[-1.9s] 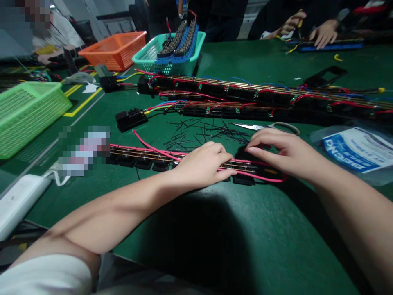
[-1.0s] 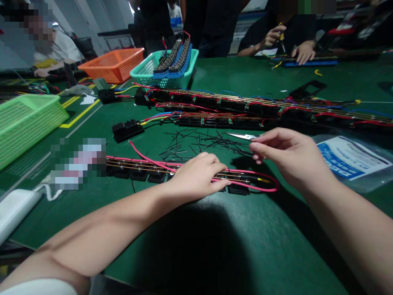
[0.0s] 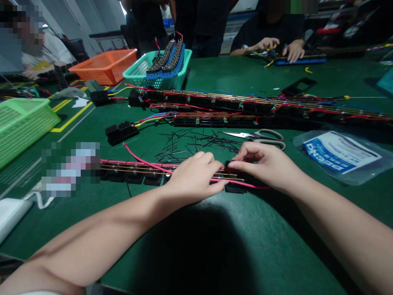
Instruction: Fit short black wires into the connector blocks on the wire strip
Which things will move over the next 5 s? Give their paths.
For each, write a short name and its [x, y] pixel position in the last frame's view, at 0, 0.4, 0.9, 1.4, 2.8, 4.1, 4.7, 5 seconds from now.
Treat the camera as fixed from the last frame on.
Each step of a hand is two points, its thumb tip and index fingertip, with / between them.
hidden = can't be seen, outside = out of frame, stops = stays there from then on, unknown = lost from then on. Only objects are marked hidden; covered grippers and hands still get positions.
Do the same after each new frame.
short black wire tie: [227, 167] [225, 180] [226, 179] [225, 178] [230, 178] stops
left hand: [227, 181]/[220, 171] [226, 181]/[221, 170] [225, 185]/[228, 190] [225, 186]/[226, 190] [228, 182]/[228, 185] [230, 179]/[226, 183] stops
right hand: [226, 167]/[237, 165] [226, 169]/[235, 170] [226, 169]/[236, 169] [226, 169]/[235, 168] [227, 172]/[235, 167] [230, 178]/[231, 175] stops

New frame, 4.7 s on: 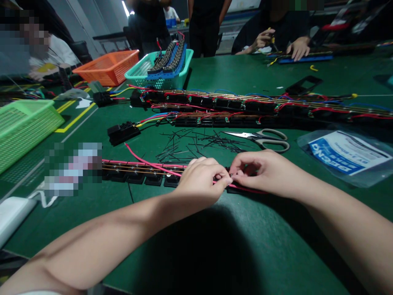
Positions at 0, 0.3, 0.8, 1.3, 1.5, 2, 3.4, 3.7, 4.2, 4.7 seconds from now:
left hand: [229, 178]/[227, 183] [228, 177]/[226, 183] [229, 176]/[226, 181] [227, 178]/[227, 179] [226, 178]/[227, 179] [228, 179]/[228, 181] [226, 185]/[228, 187] [228, 190]/[228, 192] [232, 198]/[230, 197] [229, 187]/[232, 187]
right hand: [232, 179]/[233, 178] [232, 176]/[232, 176] [232, 179]/[234, 177] [233, 175]/[234, 178] [233, 174]/[234, 177] [244, 198]/[234, 168] [241, 186]/[236, 170] [241, 187]/[236, 171] [242, 188]/[238, 173] [245, 190]/[238, 171]

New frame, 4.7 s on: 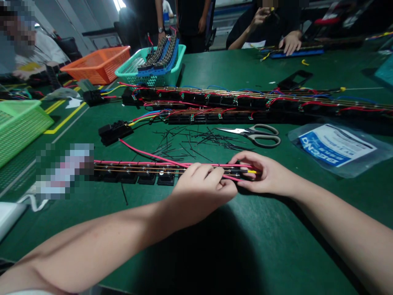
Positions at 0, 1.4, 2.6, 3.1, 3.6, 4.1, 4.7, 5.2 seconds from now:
left hand: [221, 182]/[224, 183] [218, 187]/[217, 187] [223, 198]/[222, 195] [227, 195]/[225, 191] [225, 191]/[225, 187] [223, 191]/[224, 185] [225, 193]/[225, 189] [222, 193]/[224, 189]
right hand: [237, 185]/[231, 166] [232, 179]/[229, 165] [232, 177]/[230, 164] stops

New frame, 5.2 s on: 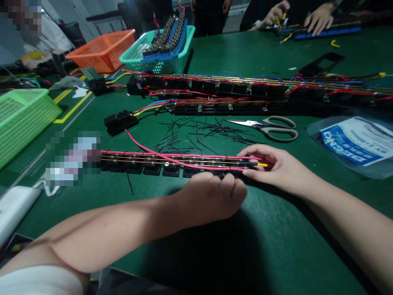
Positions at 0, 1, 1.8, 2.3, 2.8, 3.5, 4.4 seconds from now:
black connector strip with red wires: [180, 164] [181, 165] [177, 164] [167, 164] [160, 164] stops
left hand: [230, 188]/[232, 185] [232, 187]/[231, 186] [228, 183]/[224, 183] [193, 166]/[194, 164] [178, 157]/[185, 162] [183, 161]/[186, 160] [179, 166]/[180, 156]
right hand: [241, 171]/[238, 158] [241, 171]/[238, 158] [241, 172]/[238, 158] [245, 157]/[239, 156] [224, 161]/[224, 153] [215, 170]/[207, 158] [216, 168]/[213, 161]

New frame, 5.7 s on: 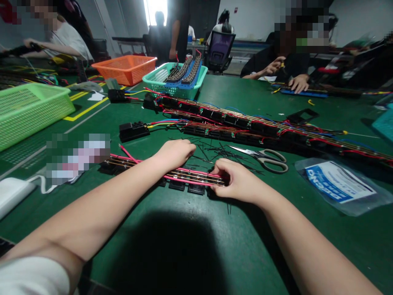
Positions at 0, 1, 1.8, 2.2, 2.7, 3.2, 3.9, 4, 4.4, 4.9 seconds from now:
short black wire tie: [198, 150] [217, 162] [222, 165] [220, 165] [216, 166] [211, 171] [208, 176] stops
left hand: [190, 152]/[190, 155] [212, 164]/[214, 164] [205, 187]/[204, 175] [204, 184]/[204, 177] [204, 184]/[203, 177] [205, 184]/[201, 177] [203, 184]/[199, 178] [203, 185]/[198, 178] [203, 189]/[199, 177] [207, 191]/[202, 175]
right hand: [215, 187]/[217, 180] [216, 162]/[219, 166] [221, 156]/[222, 151] [219, 156]/[224, 152] [217, 158]/[222, 154] [211, 165]/[218, 160] [210, 167]/[214, 164] [210, 167]/[214, 164] [211, 169]/[213, 166] [211, 173]/[214, 168]

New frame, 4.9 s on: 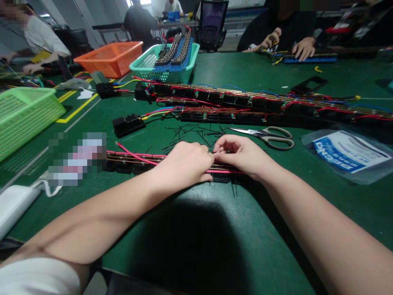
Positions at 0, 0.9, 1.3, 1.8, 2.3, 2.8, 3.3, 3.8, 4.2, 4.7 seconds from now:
left hand: [211, 177]/[205, 162] [215, 173]/[203, 164] [217, 172]/[205, 163] unknown
right hand: [214, 158]/[216, 152] [212, 161]/[218, 155] [214, 162]/[218, 155] [214, 164]/[217, 160] [214, 164]/[217, 161] [216, 164]/[216, 161] [217, 166]/[217, 163] [218, 170]/[219, 166] [217, 171]/[217, 168] [214, 169]/[215, 166]

